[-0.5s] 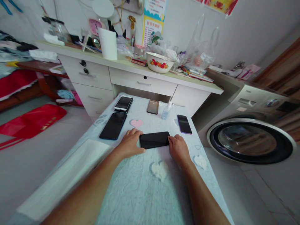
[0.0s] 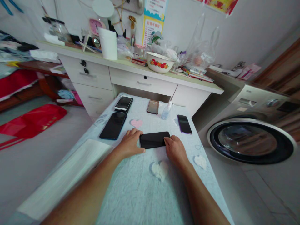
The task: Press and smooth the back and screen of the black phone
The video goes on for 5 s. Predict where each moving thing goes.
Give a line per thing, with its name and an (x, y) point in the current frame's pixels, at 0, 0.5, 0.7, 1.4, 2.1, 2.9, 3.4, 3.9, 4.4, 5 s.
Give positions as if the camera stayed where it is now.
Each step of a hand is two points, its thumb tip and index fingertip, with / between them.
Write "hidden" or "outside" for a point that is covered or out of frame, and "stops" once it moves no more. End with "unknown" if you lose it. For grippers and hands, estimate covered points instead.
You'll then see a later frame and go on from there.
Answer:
right hand: (166, 140)/(164, 140) (169, 139)/(167, 139) (172, 139)/(170, 139) (170, 139)/(168, 140) (162, 142)/(160, 144) (172, 140)/(170, 141) (168, 141)/(167, 143) (163, 143)/(162, 145) (167, 142)/(167, 144) (172, 141)/(171, 143)

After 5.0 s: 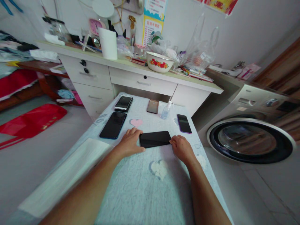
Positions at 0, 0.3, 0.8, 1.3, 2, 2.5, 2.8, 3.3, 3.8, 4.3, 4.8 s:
right hand: (172, 141)/(171, 143) (171, 141)/(170, 143) (168, 142)/(166, 143) (168, 143)/(165, 145) (173, 141)/(171, 143) (172, 143)/(170, 144) (170, 143)/(167, 144) (165, 143)/(163, 145) (169, 141)/(167, 143) (172, 141)/(170, 142) (170, 143)/(166, 144)

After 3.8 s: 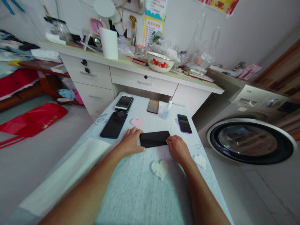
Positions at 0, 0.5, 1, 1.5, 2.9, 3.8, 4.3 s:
right hand: (169, 141)/(167, 143) (173, 141)/(170, 142) (170, 142)/(167, 144) (164, 143)/(162, 145) (171, 140)/(169, 143) (169, 141)/(167, 144) (162, 142)/(160, 145)

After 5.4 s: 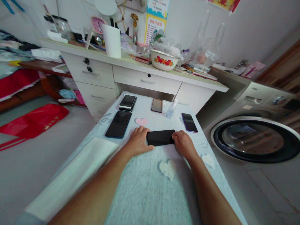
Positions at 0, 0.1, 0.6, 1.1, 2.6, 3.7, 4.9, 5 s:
right hand: (174, 136)/(172, 137) (174, 136)/(171, 137) (168, 138)/(165, 139) (165, 137)/(163, 139) (174, 133)/(171, 135) (176, 131)/(173, 133) (164, 132)/(160, 133) (163, 132)/(160, 133)

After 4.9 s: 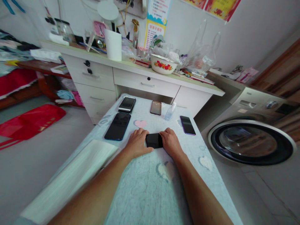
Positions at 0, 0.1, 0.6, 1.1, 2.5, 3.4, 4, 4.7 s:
right hand: (162, 135)/(159, 135) (162, 134)/(159, 135) (171, 132)/(168, 133) (174, 132)/(171, 133) (163, 134)/(160, 135) (154, 136)/(150, 136) (150, 136)/(146, 135) (150, 137)/(143, 136)

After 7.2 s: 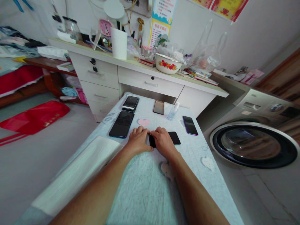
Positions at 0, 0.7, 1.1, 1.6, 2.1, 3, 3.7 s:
right hand: (154, 136)/(149, 135) (155, 144)/(149, 148) (155, 144)/(150, 148) (161, 135)/(158, 137) (157, 138)/(152, 140) (160, 137)/(157, 139) (158, 138)/(154, 142)

